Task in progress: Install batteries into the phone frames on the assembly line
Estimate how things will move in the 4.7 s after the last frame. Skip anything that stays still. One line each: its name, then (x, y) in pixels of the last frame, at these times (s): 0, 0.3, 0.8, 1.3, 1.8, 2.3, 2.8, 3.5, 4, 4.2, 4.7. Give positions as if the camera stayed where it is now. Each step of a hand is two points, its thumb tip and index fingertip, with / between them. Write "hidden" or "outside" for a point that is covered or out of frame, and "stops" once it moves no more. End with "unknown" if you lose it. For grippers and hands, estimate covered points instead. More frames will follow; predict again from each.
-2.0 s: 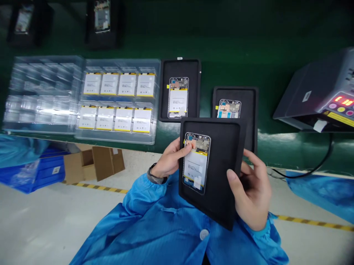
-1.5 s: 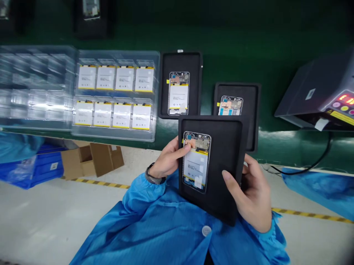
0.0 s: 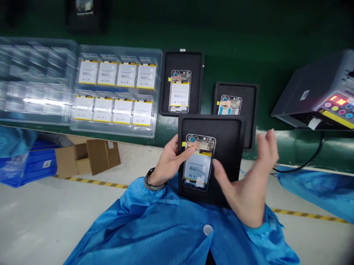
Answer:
black foam tray with phone frame and battery: (210, 159) (211, 157) (215, 157) (214, 156) (214, 157) (214, 157) (213, 157) (213, 157) (214, 155) (216, 154) (218, 153)
left hand: (195, 148)/(193, 138) (196, 153)/(195, 139) (199, 156)/(197, 144) (197, 157)/(197, 144) (198, 158)/(196, 144) (198, 158)/(197, 144) (199, 157)/(197, 144) (198, 159)/(198, 142) (202, 168)/(200, 150) (203, 170)/(201, 150) (203, 172)/(203, 151)
right hand: (215, 160)/(256, 130) (202, 153)/(235, 123) (202, 156)/(241, 128) (202, 157)/(241, 129) unknown

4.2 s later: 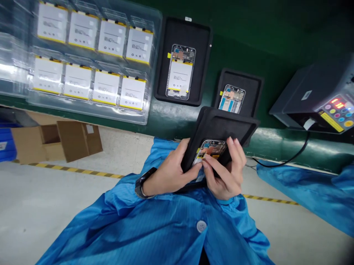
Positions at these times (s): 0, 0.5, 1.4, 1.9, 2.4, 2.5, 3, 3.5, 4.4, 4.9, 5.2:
left hand: (201, 164)/(201, 142) (202, 166)/(203, 143) (204, 168)/(212, 147) (205, 170)/(214, 149) (205, 168)/(215, 150) (205, 169)/(213, 150) (206, 161)/(205, 152) (205, 159)/(202, 151) (204, 158)/(196, 154) (205, 157)/(195, 152) (205, 159)/(198, 150)
right hand: (206, 160)/(205, 157) (210, 161)/(209, 161) (215, 169)/(218, 159) (215, 172)/(217, 161) (212, 167)/(214, 156) (213, 171)/(214, 161) (215, 174)/(210, 159) (213, 158)/(269, 139) (209, 156)/(261, 128) stops

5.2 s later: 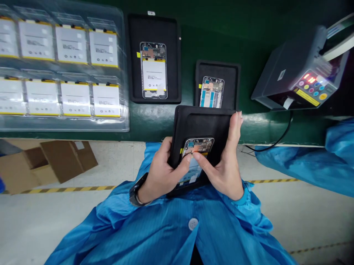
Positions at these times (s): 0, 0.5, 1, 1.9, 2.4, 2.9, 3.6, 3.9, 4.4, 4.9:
black foam tray with phone frame and battery: (201, 149) (200, 149) (199, 149) (199, 149) (197, 149) (202, 148) (203, 143) (204, 139) (207, 138) (208, 139)
left hand: (190, 156)/(182, 148) (190, 154)/(183, 147) (189, 153)/(182, 146) (190, 153)/(179, 147) (189, 151)/(179, 146) (192, 156)/(182, 148) (194, 156)/(189, 147) (193, 158)/(190, 147) (193, 159)/(192, 149) (193, 161)/(194, 151)
right hand: (195, 152)/(237, 114) (195, 150)/(236, 112) (197, 150)/(233, 115) (193, 150)/(228, 114) unknown

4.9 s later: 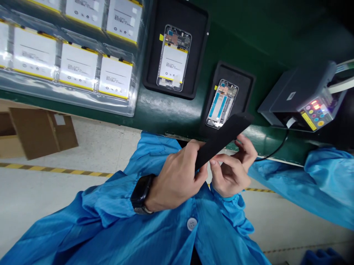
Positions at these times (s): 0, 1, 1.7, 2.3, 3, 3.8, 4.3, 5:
left hand: (201, 160)/(206, 151) (201, 161)/(208, 150) (202, 158)/(204, 147) (199, 158)/(203, 147) (201, 159)/(204, 149) (200, 156)/(204, 144) stops
right hand: (214, 157)/(214, 158) (211, 155)/(256, 123) (212, 156)/(210, 155) (211, 154)/(211, 152) (212, 154)/(217, 152) (208, 147)/(249, 120) (208, 151)/(237, 125) (210, 151)/(238, 123)

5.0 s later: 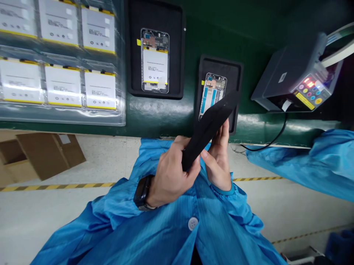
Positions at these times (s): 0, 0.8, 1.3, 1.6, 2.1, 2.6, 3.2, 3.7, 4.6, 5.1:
black foam tray with phone frame and battery: (208, 132) (206, 132) (201, 133) (201, 133) (200, 134) (198, 135) (196, 139) (196, 139) (191, 141) (168, 142)
left hand: (194, 155)/(195, 144) (194, 157)/(193, 144) (192, 154)/(183, 142) (194, 153)/(183, 142) (193, 150)/(183, 143) (192, 149)/(183, 141) (193, 149)/(185, 135) (194, 149)/(184, 136) (190, 138)/(178, 127) (158, 130)/(150, 124)
right hand: (201, 149)/(227, 115) (201, 150)/(227, 114) (196, 150)/(226, 113) (198, 150)/(228, 115) (198, 148)/(228, 117) (200, 147)/(232, 118) (198, 148)/(236, 122) (196, 149)/(235, 122) (206, 148)/(233, 123) (188, 149)/(185, 136)

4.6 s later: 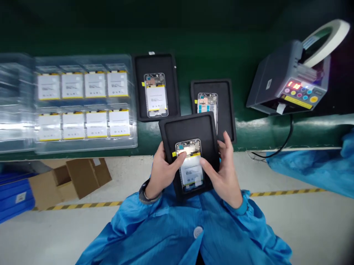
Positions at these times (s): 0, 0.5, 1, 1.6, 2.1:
black foam tray with phone frame and battery: (190, 155) (171, 157) (165, 148) (180, 136) (183, 142)
left hand: (188, 152)/(179, 143) (161, 148)/(155, 143) (158, 139)/(152, 135) (166, 124)/(162, 124) (160, 134)/(158, 123)
right hand: (203, 159)/(227, 133) (188, 162)/(186, 150) (183, 154)/(182, 147) (198, 150)/(197, 135) (203, 167)/(207, 140)

